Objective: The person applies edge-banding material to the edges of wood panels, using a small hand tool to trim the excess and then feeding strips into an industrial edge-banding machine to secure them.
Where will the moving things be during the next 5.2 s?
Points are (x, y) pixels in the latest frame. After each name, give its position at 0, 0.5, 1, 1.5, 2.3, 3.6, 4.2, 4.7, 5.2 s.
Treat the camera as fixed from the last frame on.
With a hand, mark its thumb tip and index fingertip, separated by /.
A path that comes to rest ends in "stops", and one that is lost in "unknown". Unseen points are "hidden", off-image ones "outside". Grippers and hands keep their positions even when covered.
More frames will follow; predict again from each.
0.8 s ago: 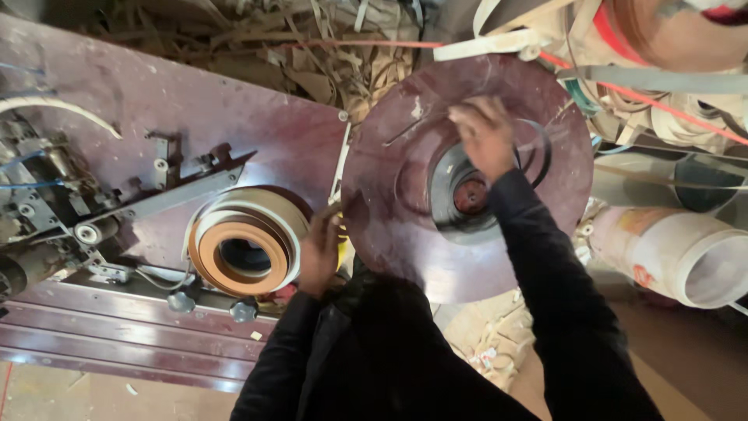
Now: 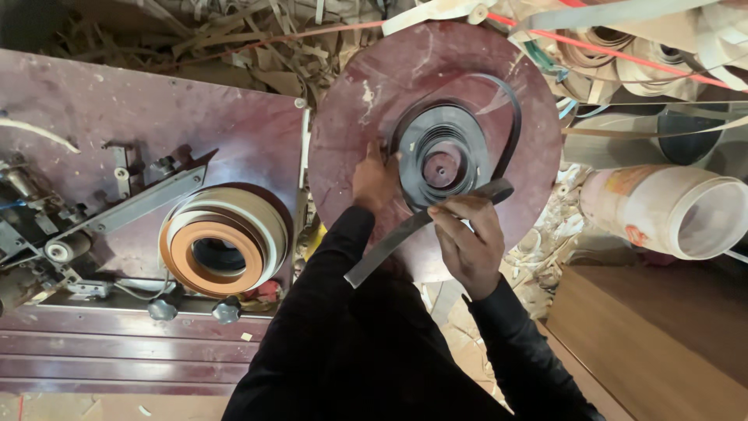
dark grey coil of edge-banding strip: (442, 167) (444, 167) (431, 169) (413, 163) (369, 176) (323, 147) (271, 140) (260, 136) (254, 140)
left hand: (402, 153)/(380, 142) (391, 206)/(374, 186) (344, 264)/(338, 245) (307, 297)/(304, 285) (230, 313)/(234, 300) (227, 161)/(223, 155) (226, 219)/(208, 201) (222, 252)/(209, 241) (212, 256)/(201, 245)
right hand: (440, 218)/(438, 209) (557, 143)/(560, 137) (395, 61)/(393, 55) (261, 106)/(254, 102) (195, 163)/(192, 161) (266, 157)/(246, 147) (193, 161)/(178, 157) (202, 160)/(179, 150) (198, 165)/(170, 155)

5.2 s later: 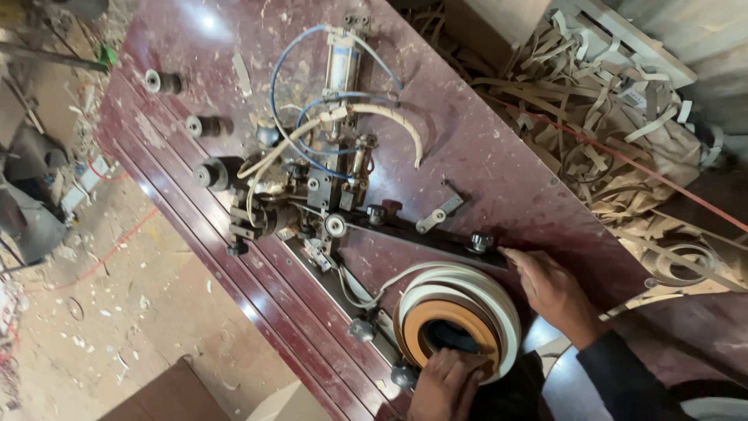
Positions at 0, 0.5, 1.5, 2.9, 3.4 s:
dark grey coil of edge-banding strip: (716, 409) outside outside outside outside
left hand: (480, 374)/(481, 358) (470, 393)/(470, 382) outside outside (187, 354)/(189, 343)
right hand: (519, 272)/(507, 249) (522, 292)/(524, 267) outside outside/(374, 416) (310, 393)/(336, 394)

